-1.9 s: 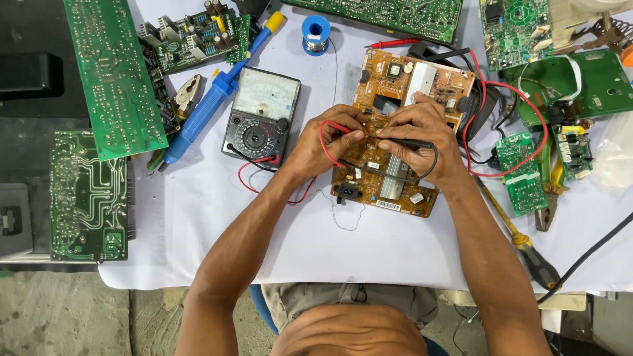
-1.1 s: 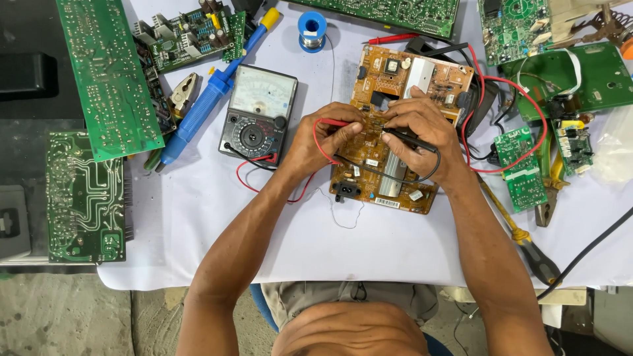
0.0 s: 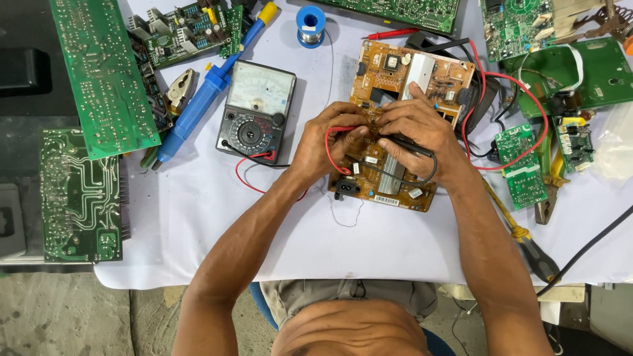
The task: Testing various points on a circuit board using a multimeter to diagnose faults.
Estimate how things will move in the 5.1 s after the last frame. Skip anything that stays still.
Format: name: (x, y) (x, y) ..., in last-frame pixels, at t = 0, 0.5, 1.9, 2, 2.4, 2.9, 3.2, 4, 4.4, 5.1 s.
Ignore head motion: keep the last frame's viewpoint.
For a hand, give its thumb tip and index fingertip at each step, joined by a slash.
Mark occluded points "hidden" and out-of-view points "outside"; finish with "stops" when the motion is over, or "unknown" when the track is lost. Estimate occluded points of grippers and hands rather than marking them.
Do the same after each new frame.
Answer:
black multimeter probe: (407, 145) (414, 132) (406, 136) stops
right hand: (377, 140)/(382, 136) (388, 127)/(391, 120) (378, 127)/(382, 120) stops

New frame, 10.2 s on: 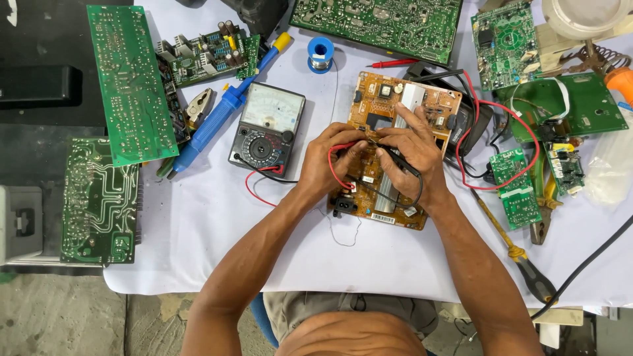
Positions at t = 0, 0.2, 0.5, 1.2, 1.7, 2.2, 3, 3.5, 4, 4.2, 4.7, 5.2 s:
black multimeter probe: (400, 159) (401, 157) (400, 158) (402, 164) (404, 170) (403, 166) (404, 167) (406, 167) (404, 167) (398, 167) (404, 179) (392, 183)
right hand: (376, 148)/(380, 146) (379, 146)/(382, 145) (377, 147)/(381, 145) (379, 157)/(381, 154) (380, 168)/(382, 166) (378, 164)/(381, 161) (376, 164)/(379, 161) (377, 164)/(382, 160) (378, 162)/(384, 159) (375, 159)/(384, 154) (382, 167)/(388, 161) (379, 168)/(384, 167)

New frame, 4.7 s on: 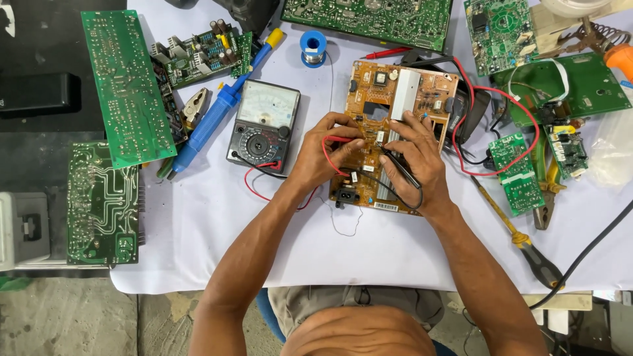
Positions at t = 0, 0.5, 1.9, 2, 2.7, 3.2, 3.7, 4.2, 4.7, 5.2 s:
black multimeter probe: (402, 168) (390, 173) (399, 172) (398, 171) (398, 157) (390, 172) stops

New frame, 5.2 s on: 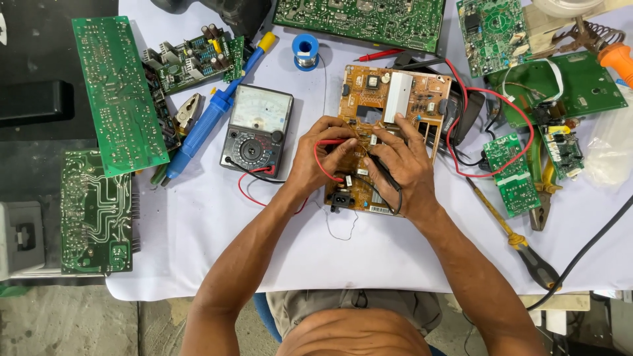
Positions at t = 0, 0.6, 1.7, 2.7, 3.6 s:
black multimeter probe: (385, 172) (384, 170) (385, 174) (396, 140) (390, 148)
right hand: (364, 159)/(372, 155) (364, 156)/(373, 153) (365, 160)/(371, 154) (372, 136)/(373, 130) (365, 142)/(368, 134)

